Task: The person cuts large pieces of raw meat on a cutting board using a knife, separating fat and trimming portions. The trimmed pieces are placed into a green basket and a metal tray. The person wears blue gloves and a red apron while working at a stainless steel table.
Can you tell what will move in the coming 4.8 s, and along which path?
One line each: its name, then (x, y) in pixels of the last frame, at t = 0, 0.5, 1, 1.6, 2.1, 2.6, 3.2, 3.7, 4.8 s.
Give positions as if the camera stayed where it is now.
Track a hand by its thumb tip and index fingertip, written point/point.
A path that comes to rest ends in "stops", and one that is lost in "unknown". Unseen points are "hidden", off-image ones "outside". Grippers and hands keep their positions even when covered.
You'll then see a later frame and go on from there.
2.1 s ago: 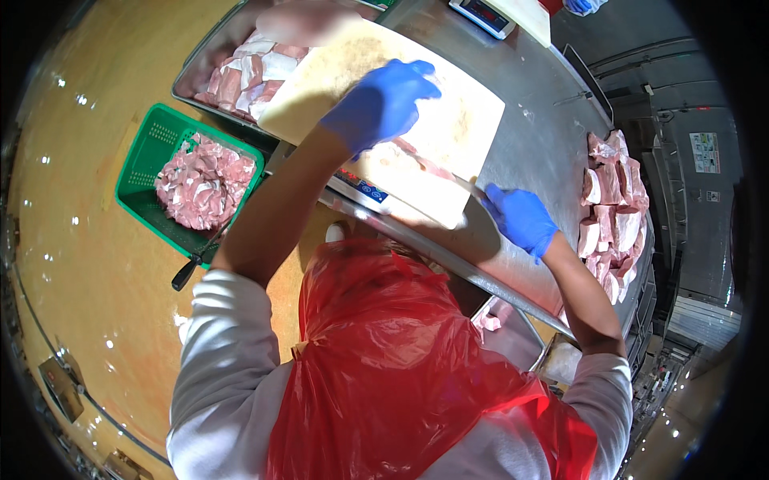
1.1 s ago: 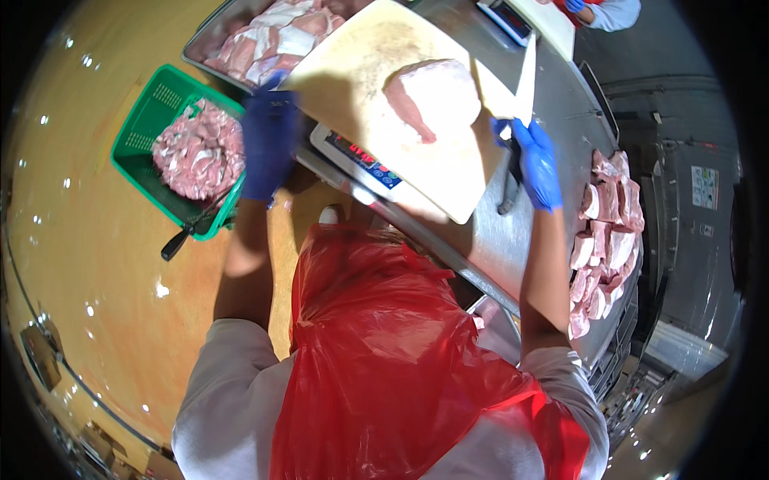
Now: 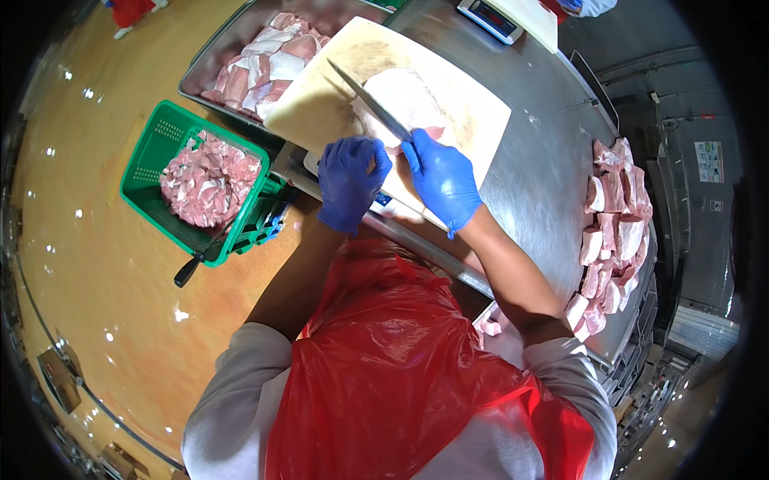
black-handled butcher knife: (390, 124) (459, 155) (441, 175) (520, 162) (479, 191) (403, 132) (444, 195) (482, 125) (547, 300)
pork chunk with white fat cap: (401, 106) (401, 106) (401, 106) (401, 106) (409, 120) (411, 119) (409, 108) (409, 108) hidden
left hand: (377, 154)/(375, 148) (386, 161)/(381, 151) (360, 164)/(356, 165) (299, 92)/(293, 70) (405, 129)/(446, 105) (431, 108)/(439, 108) (380, 126)/(387, 103) (189, 191)/(178, 181) (565, 272)/(578, 263)
right hand: (408, 153)/(415, 152) (478, 182)/(486, 182) (462, 191)/(464, 182) (516, 185)/(513, 189) (504, 210)/(511, 211) (415, 149)/(424, 143) (455, 213)/(459, 209) (473, 146)/(462, 154) (541, 305)/(530, 307)

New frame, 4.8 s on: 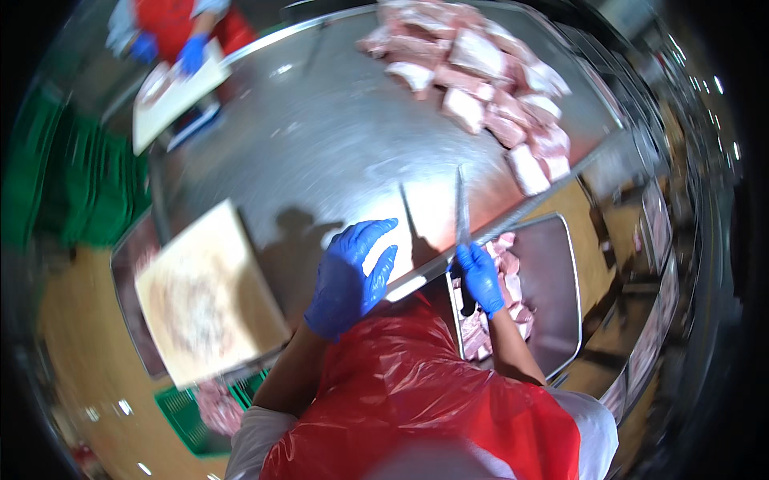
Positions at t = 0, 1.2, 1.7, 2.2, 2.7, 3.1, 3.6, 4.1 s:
black-handled butcher knife: (463, 234) (565, 159) (515, 179) (572, 151) (559, 118) (553, 136) (529, 146) (542, 164)
square fat-covered pork chunk: hidden (464, 81) (443, 172) (443, 172) hidden hidden hidden hidden
pale fat-covered pork chunk: (529, 170) (529, 170) (483, 184) (393, 224) stops
lean pink pork chunk: hidden (541, 156) (501, 138) (482, 194) stops
fat-topped pork chunk: hidden (545, 113) (545, 113) (545, 113) (539, 120) (536, 120) (517, 147) (506, 150)
marbled pork chunk: hidden (518, 112) (518, 112) (518, 112) (518, 112) (518, 112) (494, 130) (474, 128)
left hand: (391, 250)/(391, 226) (460, 94)/(454, 66) (476, 138)/(481, 122) (479, 99)/(481, 84) (488, 64)/(479, 48) (493, 77)/(484, 63) (463, 133)/(457, 130) (426, 122)/(421, 111)
right hand: (461, 246)/(456, 257) (565, 158)/(557, 155) (511, 181)/(503, 179) (569, 149)/(563, 145) (559, 119)/(549, 118) (553, 135)/(545, 131) (528, 148)/(518, 148) (543, 152)/(533, 150)

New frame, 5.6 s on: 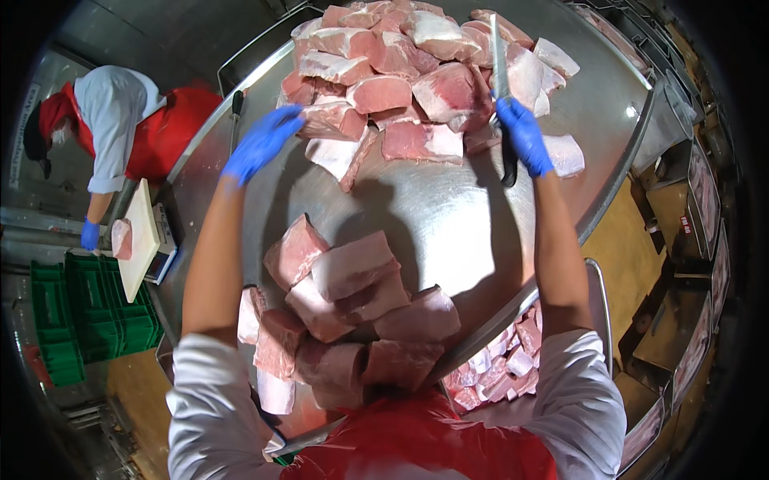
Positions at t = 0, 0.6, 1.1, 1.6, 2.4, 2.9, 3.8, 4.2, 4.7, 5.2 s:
black-handled butcher knife: (501, 96) (480, 90) (469, 165) (484, 95) (414, 186) (474, 55) (421, 133) (364, 212) (383, 217) (391, 260)
long pork loin chunk: (423, 143) (423, 143) (426, 141) (429, 139) (368, 252) (368, 252) (368, 252) (376, 284) hidden hidden
red-faced pork chunk: (451, 94) (441, 97) (432, 136) (459, 244) (459, 244) (459, 244) (459, 244) hidden hidden hidden
white-topped pork loin chunk: (442, 36) (442, 36) (442, 36) (442, 36) (442, 36) (439, 47) (397, 154) (343, 225) (296, 259) (296, 259)
round-ended pink pork chunk: (380, 94) (380, 94) (380, 94) (380, 94) (380, 94) (377, 97) (357, 171) hidden hidden hidden
left hand: (299, 127)/(296, 117) (354, 107)/(354, 116) (398, 217)/(400, 216) (405, 124)/(396, 129) (337, 226)/(347, 215) (354, 105)/(344, 84) (368, 173)/(365, 149) (352, 289)/(338, 270) (282, 400)/(265, 388) (338, 412)/(307, 393)
right hand: (488, 106)/(479, 110) (477, 87)/(472, 97) (475, 180)/(461, 180) (478, 95)/(472, 103) (415, 197)/(403, 202) (463, 55)/(460, 58) (413, 128)/(406, 137) (359, 219)/(348, 211) (370, 230)/(371, 230) (379, 262)/(380, 261)

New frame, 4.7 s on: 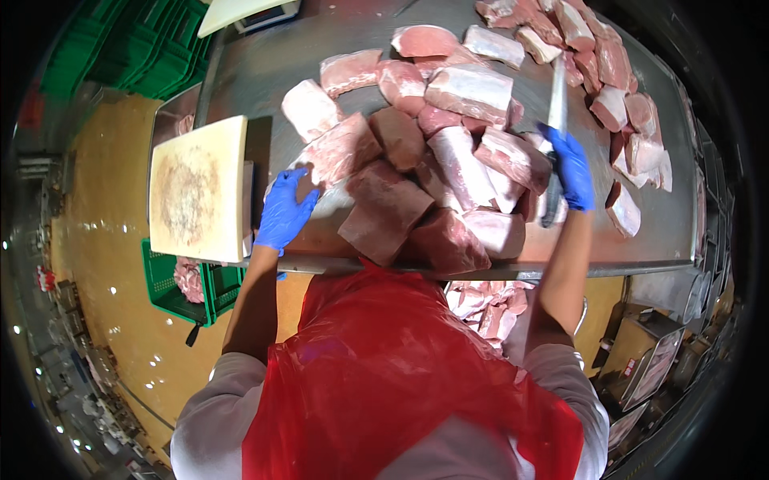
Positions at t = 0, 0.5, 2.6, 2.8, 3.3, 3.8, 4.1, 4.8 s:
black-handled butcher knife: (555, 132) (520, 160) (273, 191) (171, 204) (193, 224) (208, 226) (224, 235) (178, 208)
left hand: (319, 193)/(310, 169) (350, 247)/(332, 208) (160, 264)/(158, 259) (154, 250)/(151, 243) (181, 232)/(174, 226) (190, 227)/(187, 230) (183, 234)/(181, 236) (188, 229)/(181, 227)
right hand: (544, 129)/(534, 130) (514, 154)/(506, 155) (269, 191)/(273, 195) (179, 216)/(187, 210) (208, 247)/(206, 240) (222, 242)/(221, 231) (238, 260)/(231, 248) (189, 231)/(191, 221)

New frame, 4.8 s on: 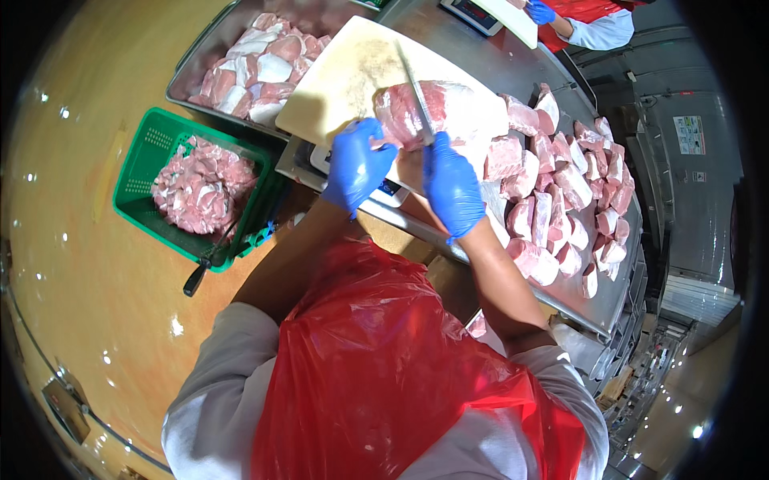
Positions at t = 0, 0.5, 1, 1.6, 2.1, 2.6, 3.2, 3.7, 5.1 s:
black-handled butcher knife: (425, 120) (456, 218) (481, 114) (423, 124) (414, 207) (419, 113) (437, 209) (400, 126) (504, 123)
left hand: (390, 147)/(382, 137) (286, 132)/(277, 131) (396, 107)/(401, 82) (387, 105)/(385, 97) (335, 93)/(334, 86) (382, 108)/(379, 99) (362, 100)/(353, 84) (376, 113)/(374, 112) (366, 129)/(352, 88)
right hand: (427, 155)/(433, 147) (471, 242)/(476, 233) (478, 109)/(470, 113) (416, 131)/(415, 141) (415, 223)/(425, 223) (404, 137)/(419, 136) (445, 231)/(453, 223) (402, 160)/(411, 148) (503, 118)/(486, 119)

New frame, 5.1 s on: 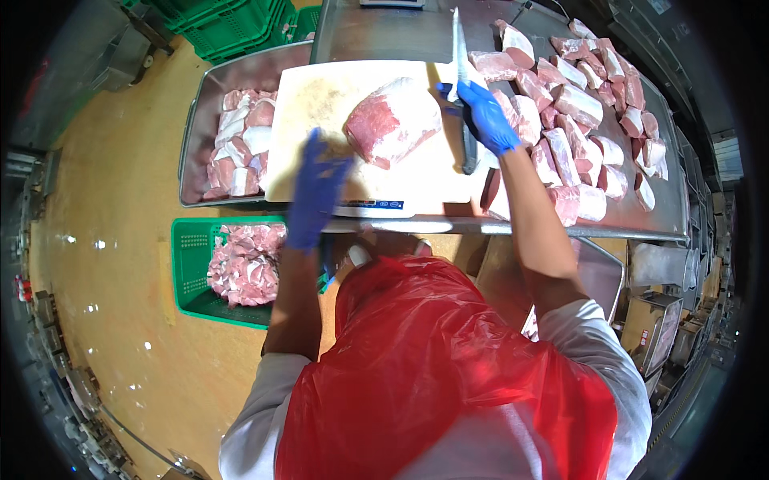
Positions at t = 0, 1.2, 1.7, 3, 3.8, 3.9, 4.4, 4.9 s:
black-handled butcher knife: (463, 90) (439, 156) (390, 153) (407, 143) (458, 173) (431, 159) (438, 167) (363, 159)
large pink pork loin chunk: (392, 122) (392, 122) (392, 122) (366, 136) stops
left hand: (340, 168)/(311, 139) (378, 174)/(375, 172) (371, 183)/(368, 181) (332, 136)/(325, 128) (351, 183)/(351, 189) (352, 184)/(350, 188) (347, 185)/(343, 186) (357, 186)/(334, 165)
right hand: (457, 86)/(444, 96) (455, 162)/(459, 154) (409, 160)/(407, 150) (407, 154)/(412, 165) (476, 178)/(479, 169) (452, 174)/(457, 164) (453, 172)/(448, 161) (392, 174)/(391, 162)

